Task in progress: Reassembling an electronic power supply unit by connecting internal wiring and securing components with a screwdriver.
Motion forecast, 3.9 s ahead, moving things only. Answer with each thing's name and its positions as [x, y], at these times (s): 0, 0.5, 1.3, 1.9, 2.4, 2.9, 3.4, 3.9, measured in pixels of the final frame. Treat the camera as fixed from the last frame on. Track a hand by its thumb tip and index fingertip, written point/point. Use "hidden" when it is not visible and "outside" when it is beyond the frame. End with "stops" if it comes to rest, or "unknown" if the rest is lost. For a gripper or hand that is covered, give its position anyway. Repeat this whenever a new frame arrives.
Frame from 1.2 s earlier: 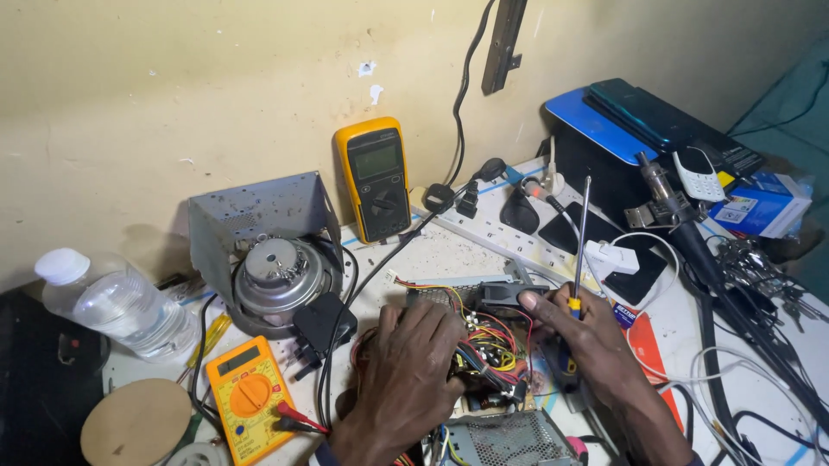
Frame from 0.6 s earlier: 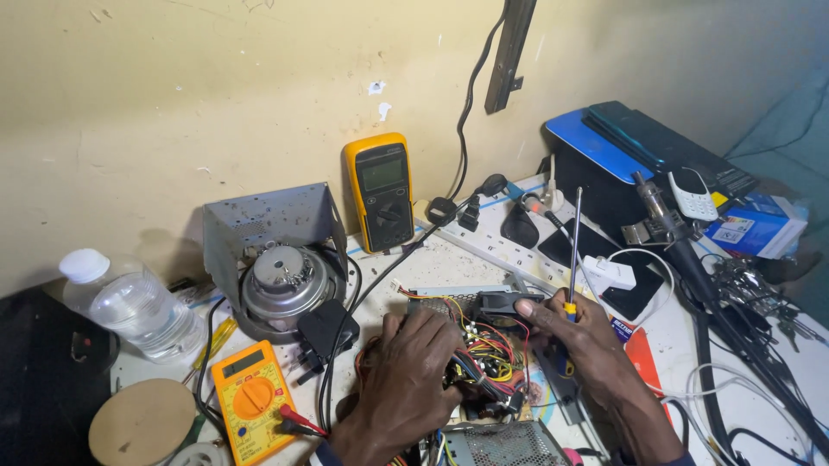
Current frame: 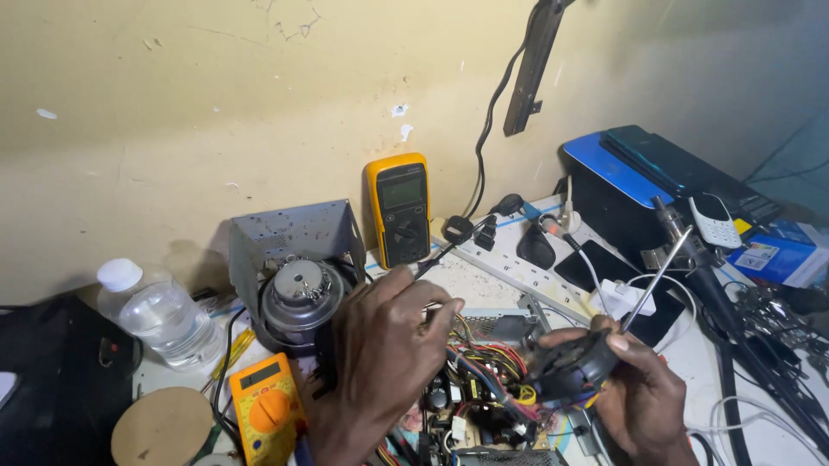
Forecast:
yellow and blue screwdriver: [622, 329] [551, 347] [543, 345] [473, 337] [476, 338] [566, 351] [660, 338] [654, 339]
black cooling fan: [570, 368] [532, 398] [526, 401] [455, 400] [457, 403] [500, 392] [560, 362] [544, 336]
open power supply unit with wires: [482, 401] [481, 403] [477, 399] [466, 399] [456, 388] [466, 392] [487, 396] [492, 393]
left hand: [459, 304]/[448, 304] [475, 325]/[481, 323] [485, 312]/[475, 324] [440, 319]/[462, 307] [446, 286]/[460, 291] [462, 341]/[460, 316] [467, 341]/[464, 343] [484, 368]/[469, 360]
right hand: [614, 341]/[601, 341] [559, 353]/[521, 355] [555, 355]/[493, 355] [459, 355]/[473, 361] [462, 361]/[475, 361] [525, 375]/[555, 379] [596, 354]/[644, 361] [582, 343]/[635, 361]

